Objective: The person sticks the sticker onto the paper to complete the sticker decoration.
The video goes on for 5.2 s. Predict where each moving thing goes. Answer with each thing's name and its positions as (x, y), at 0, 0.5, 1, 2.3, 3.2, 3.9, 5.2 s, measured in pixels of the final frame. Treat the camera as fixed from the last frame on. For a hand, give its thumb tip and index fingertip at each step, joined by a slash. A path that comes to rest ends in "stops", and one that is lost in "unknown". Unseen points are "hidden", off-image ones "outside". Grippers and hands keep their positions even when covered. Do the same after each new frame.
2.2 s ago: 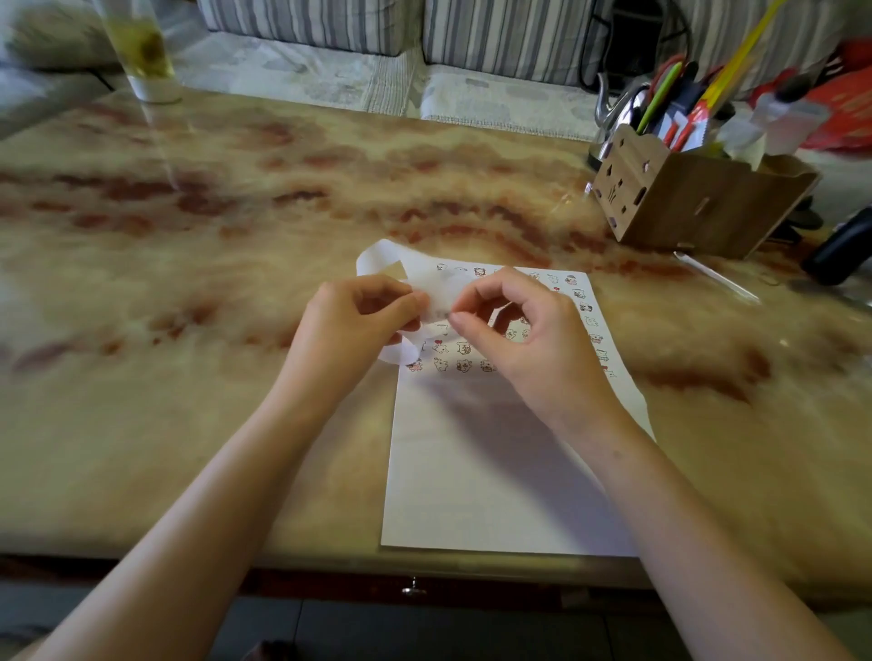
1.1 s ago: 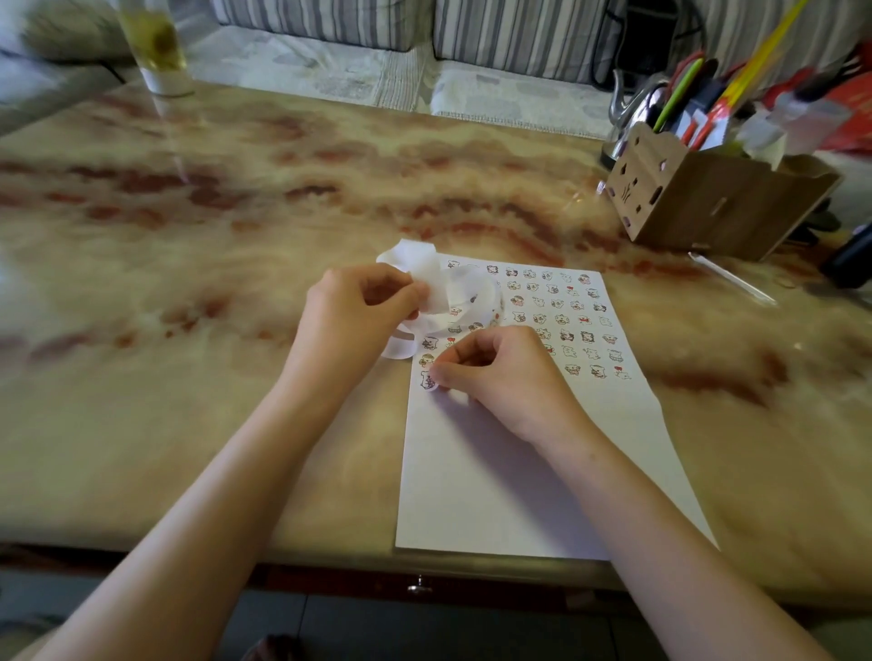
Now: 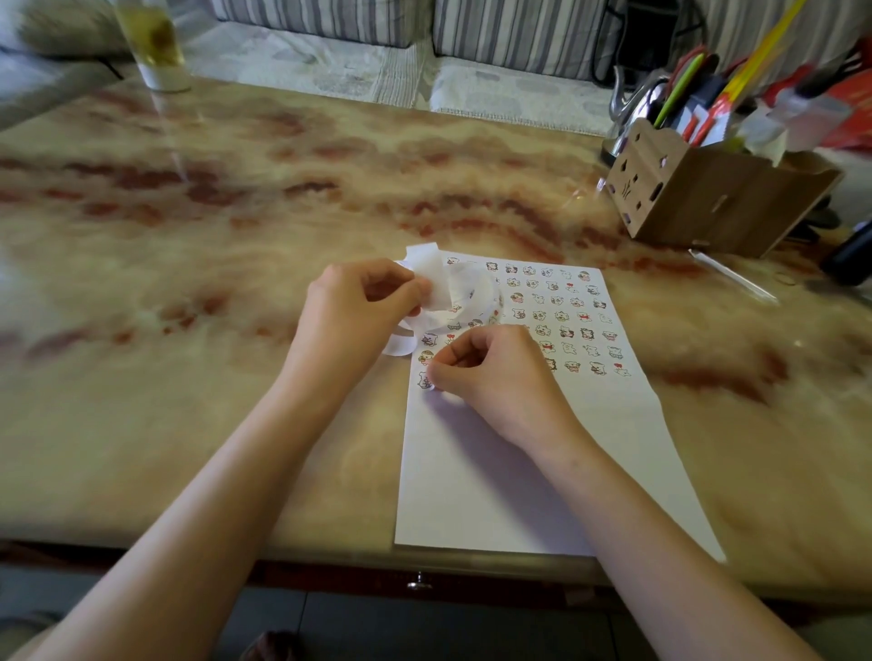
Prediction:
small cartoon sticker: hidden hidden hidden (451, 306) (451, 292) (454, 299) (455, 374)
left hand: (418, 283)/(428, 291) (418, 284)/(428, 292) (417, 283)/(426, 294) (415, 265)/(424, 280) (435, 273)/(447, 281) (445, 280)/(455, 289) (424, 280)/(433, 292)
right hand: (430, 374)/(432, 380) (428, 375)/(438, 379) (426, 360)/(448, 346) (460, 316)/(460, 316) (462, 290)/(460, 280) (462, 294)/(462, 288) (461, 368)/(459, 372)

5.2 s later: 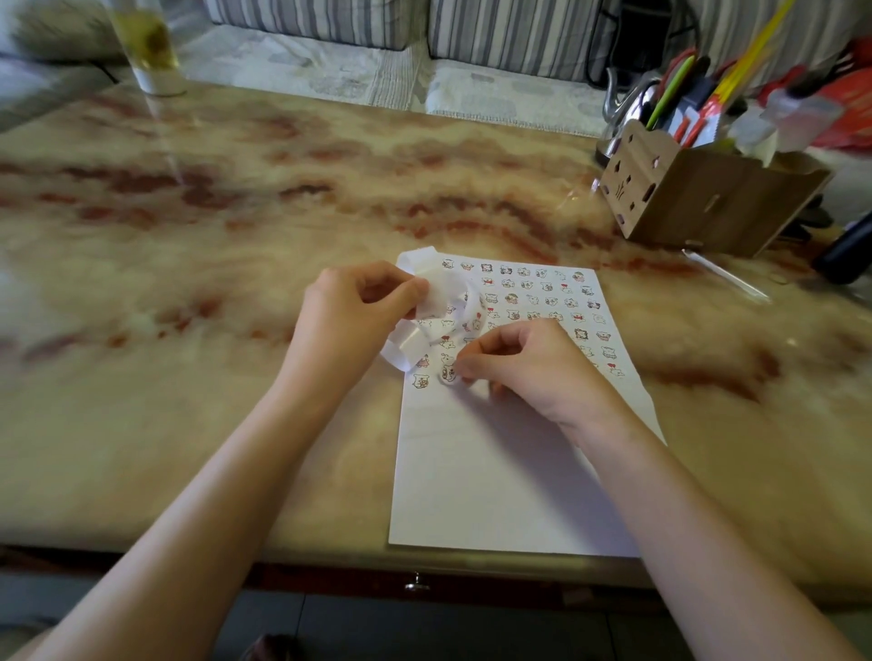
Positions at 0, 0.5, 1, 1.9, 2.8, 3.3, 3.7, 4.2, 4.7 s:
small cartoon sticker: hidden hidden hidden hidden (440, 306) (450, 309) (457, 301) stops
left hand: (418, 282)/(427, 294) (416, 281)/(429, 293) (415, 282)/(427, 292) (416, 282)/(429, 292) (417, 260)/(435, 277) (429, 258)/(449, 282) (446, 280)/(458, 295) stops
right hand: (455, 369)/(454, 373) (452, 377)/(452, 379) (451, 375)/(455, 378) (437, 372)/(463, 356) (454, 304)/(458, 292) (460, 301)/(461, 292) (468, 296)/(468, 291) stops

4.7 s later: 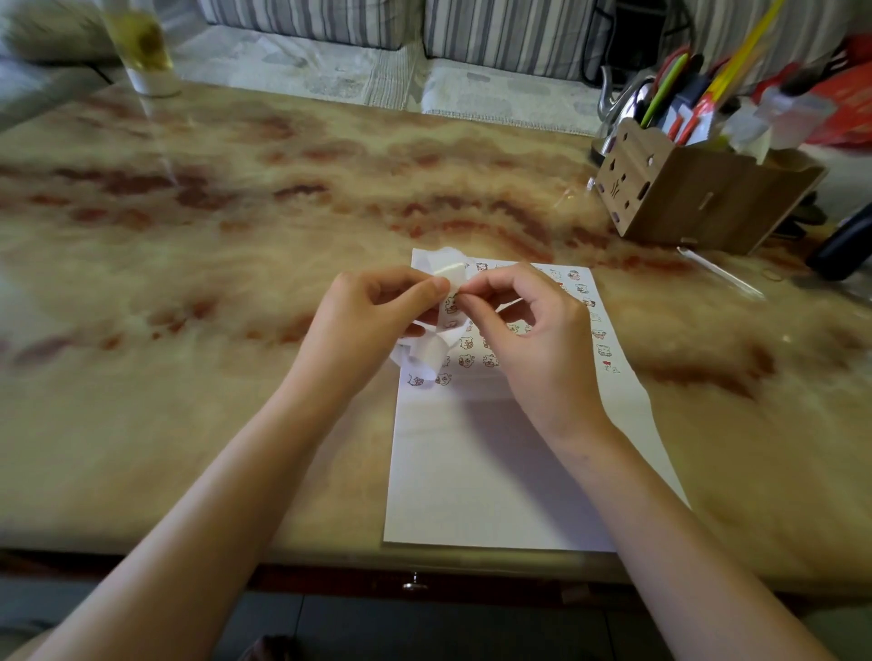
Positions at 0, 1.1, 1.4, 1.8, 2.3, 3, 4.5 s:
small cartoon sticker: (451, 304) (476, 335) (469, 375) stops
left hand: (441, 283)/(457, 295) (418, 283)/(433, 296) (419, 282)/(436, 297) (417, 280)/(432, 295) (420, 283)/(434, 297) (418, 283)/(433, 298) (425, 259)/(445, 276)
right hand: (463, 297)/(465, 296) (480, 326)/(483, 328) (474, 368)/(475, 372) (474, 372)/(474, 375) (471, 373)/(473, 377) (475, 363)/(489, 349) (452, 306)/(459, 296)

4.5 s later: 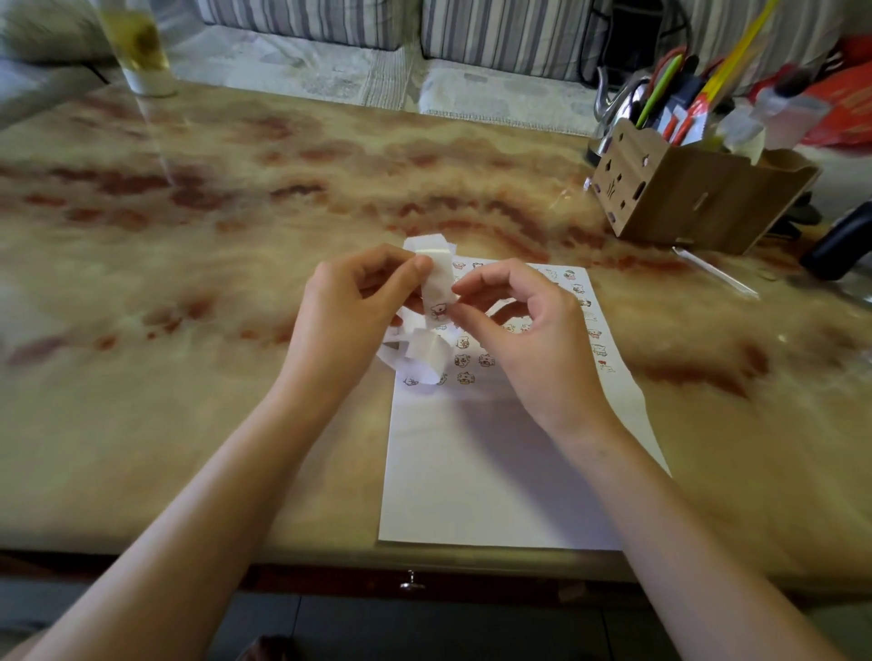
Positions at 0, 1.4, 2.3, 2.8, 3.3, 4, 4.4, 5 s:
small cartoon sticker: (439, 311) (453, 312) (492, 377) stops
left hand: (421, 259)/(440, 276) (430, 286)/(434, 302) (425, 294)/(435, 306) (427, 294)/(437, 304) (425, 292)/(435, 302) (424, 290)/(434, 302) (425, 290)/(432, 302) (422, 267)/(435, 278)
right hand: (447, 305)/(454, 295) (459, 308)/(461, 308) (492, 368)/(491, 373) (492, 371)/(490, 373) (484, 370)/(503, 352) (478, 376)/(501, 355) (481, 365)/(504, 352) (484, 292)/(488, 292)

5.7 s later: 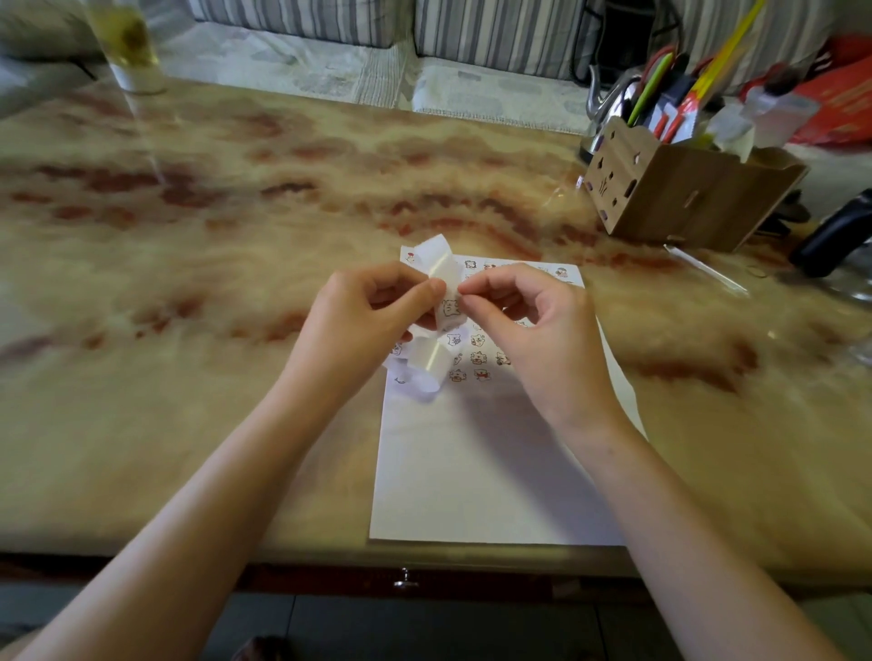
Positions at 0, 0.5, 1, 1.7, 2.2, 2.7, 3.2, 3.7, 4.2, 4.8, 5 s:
small cartoon sticker: (448, 307) (450, 309) (447, 315) (515, 367) (508, 376) stops
left hand: (437, 283)/(445, 299) (441, 284)/(450, 300) (435, 286)/(447, 304) (421, 281)/(430, 301) (419, 279)/(430, 299) (420, 280)/(432, 300) (419, 280)/(430, 300) (420, 280)/(431, 301) (415, 271)/(430, 290) (418, 258)/(439, 274) (441, 274)/(453, 293)
right hand: (462, 300)/(458, 292) (459, 304)/(460, 298) (455, 311)/(458, 308) (511, 358)/(518, 361) (505, 368)/(509, 374) (501, 372)/(510, 374) (503, 361)/(520, 358) (491, 372)/(516, 360) (514, 362)/(518, 359) (454, 302)/(464, 283) (463, 292)/(472, 281)

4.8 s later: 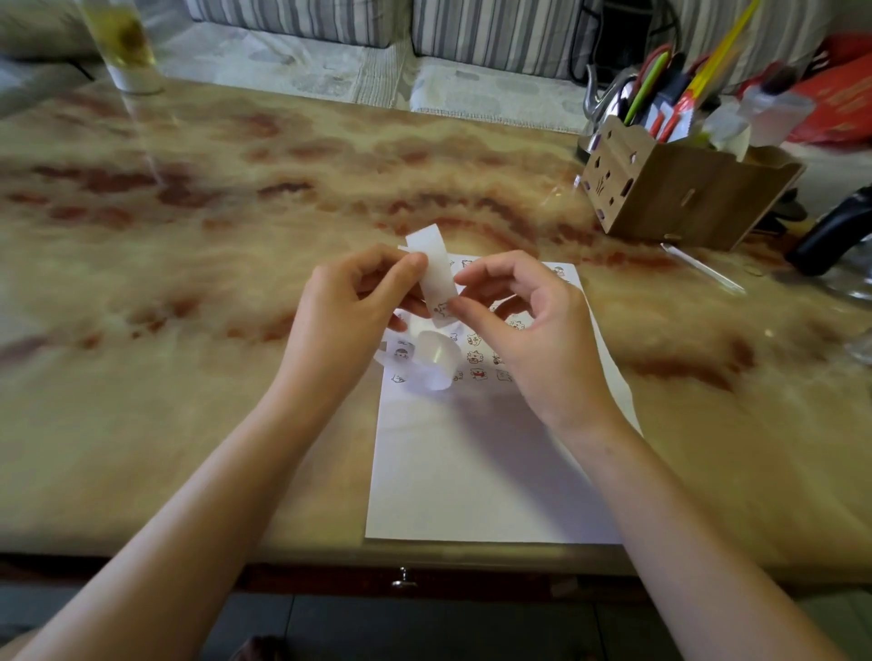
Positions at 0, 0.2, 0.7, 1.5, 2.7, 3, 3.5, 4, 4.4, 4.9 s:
small cartoon sticker: (443, 309) (452, 300) (456, 302) (456, 307) (534, 363) (531, 374) stops
left hand: (413, 257)/(435, 274) (437, 274)/(449, 293) (447, 288)/(458, 300) (447, 288)/(456, 304) (429, 295)/(441, 312) stops
right hand: (450, 302)/(459, 283) (459, 291)/(468, 280) (463, 298)/(464, 292) (462, 301)/(462, 297) (534, 358)/(536, 356) (532, 370)/(530, 367) (529, 372)/(528, 370) (525, 373)/(529, 373) (524, 376)/(528, 372) (528, 367)/(541, 351)

